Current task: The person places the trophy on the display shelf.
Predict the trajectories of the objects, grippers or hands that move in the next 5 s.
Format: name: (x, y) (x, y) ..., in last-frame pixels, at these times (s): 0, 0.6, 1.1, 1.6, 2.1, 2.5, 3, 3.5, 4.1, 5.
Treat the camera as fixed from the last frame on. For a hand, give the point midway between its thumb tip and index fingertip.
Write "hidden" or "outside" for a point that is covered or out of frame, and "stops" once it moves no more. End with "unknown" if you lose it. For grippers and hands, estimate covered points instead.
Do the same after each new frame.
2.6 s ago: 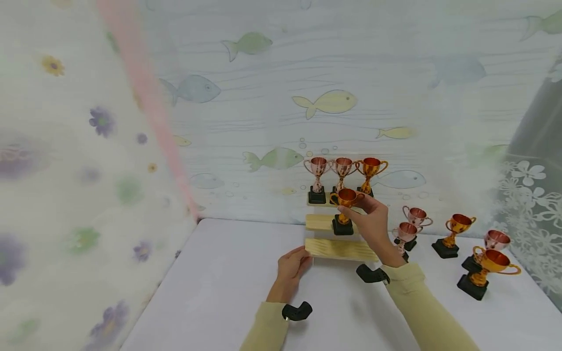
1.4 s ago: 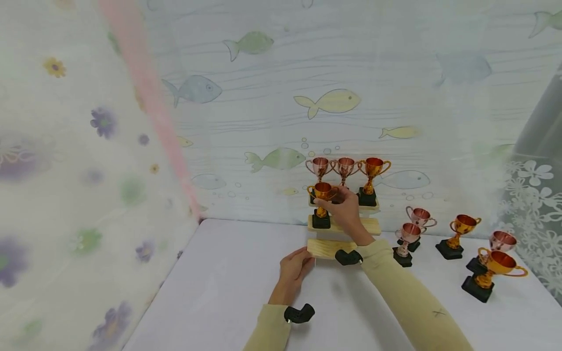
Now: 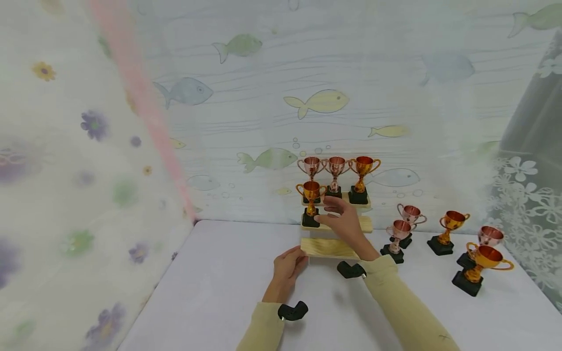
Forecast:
rose-gold trophy: (396, 241) (396, 241) (396, 241) (396, 241) (396, 241) (395, 241) (395, 242) (396, 246) (379, 241) (342, 208)
right hand: (319, 207) (376, 219) (412, 236) (404, 237) (405, 232) (401, 227) (396, 231) (396, 234) (378, 229) (340, 197)

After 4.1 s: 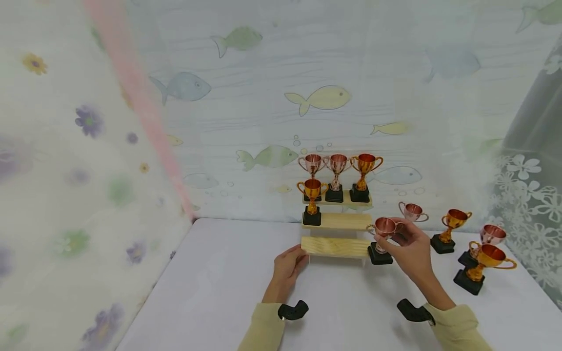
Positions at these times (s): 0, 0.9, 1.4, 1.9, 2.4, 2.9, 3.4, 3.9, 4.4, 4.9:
rose-gold trophy: (382, 241) (345, 207) (340, 205) stops
right hand: (380, 228) (342, 195) (336, 192) (334, 191) (334, 195) (333, 195) (341, 200) (381, 213) (470, 227) (496, 247)

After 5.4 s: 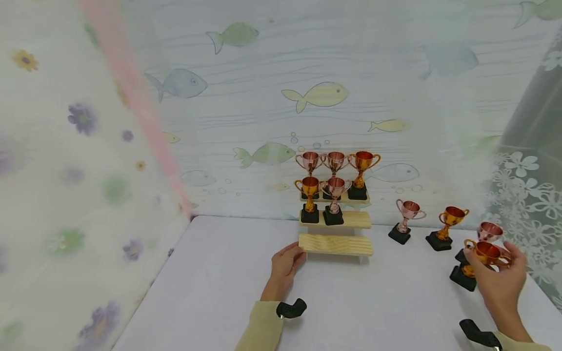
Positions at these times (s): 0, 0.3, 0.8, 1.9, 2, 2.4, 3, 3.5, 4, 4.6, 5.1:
gold trophy: (474, 266) (475, 267) (475, 268) (391, 257) (387, 251) (376, 225) (364, 203) (360, 201) stops
right hand: (485, 245) (480, 247) (475, 248) (391, 243) (387, 239) (377, 212) (365, 188) (359, 185) (359, 186) (360, 191) (379, 217)

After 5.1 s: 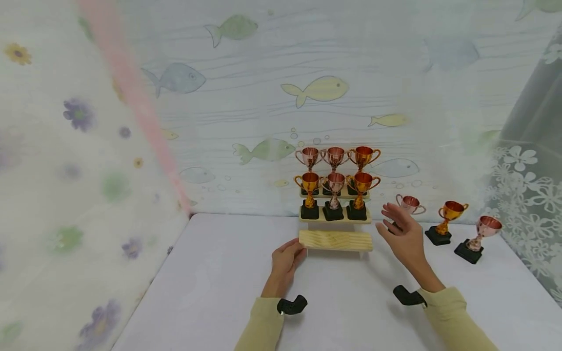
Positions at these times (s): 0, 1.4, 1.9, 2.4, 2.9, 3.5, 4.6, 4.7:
rose-gold trophy: (407, 212) (407, 212) (405, 221) (404, 221) (403, 224) (403, 228) (350, 243) (344, 241)
right hand: (379, 213) (419, 215) (409, 207) (405, 205) (406, 206) (405, 206) (355, 220) (350, 218)

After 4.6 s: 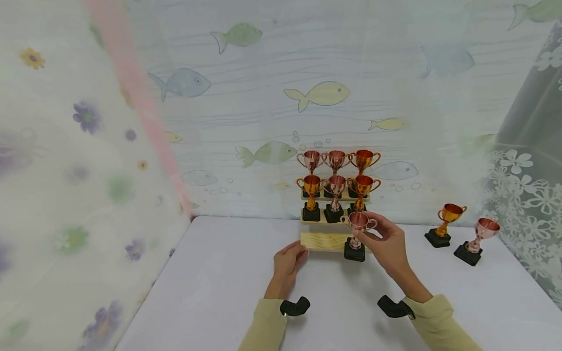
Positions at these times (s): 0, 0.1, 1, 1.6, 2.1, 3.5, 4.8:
rose-gold trophy: (357, 236) (352, 235) (321, 224) (317, 223) stops
right hand: (357, 221) (352, 220) (319, 210) (315, 207) (314, 208) (317, 212) (503, 233)

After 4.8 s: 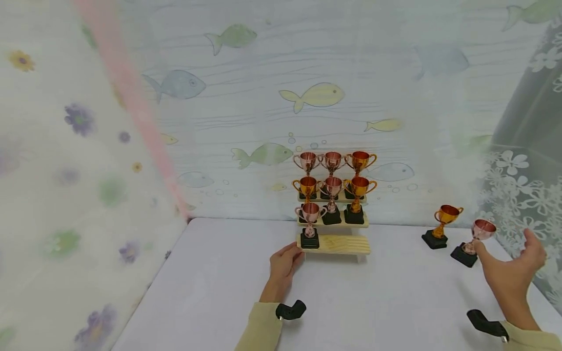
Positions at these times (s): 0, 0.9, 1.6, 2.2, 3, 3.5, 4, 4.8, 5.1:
rose-gold trophy: (473, 243) (473, 244) (476, 249) (471, 251) (408, 244) (362, 236) (341, 231) (335, 226) (336, 225)
right hand: (499, 234) (482, 230) (481, 232) (477, 236) (411, 233) (365, 224) (342, 216) (335, 212) (340, 217)

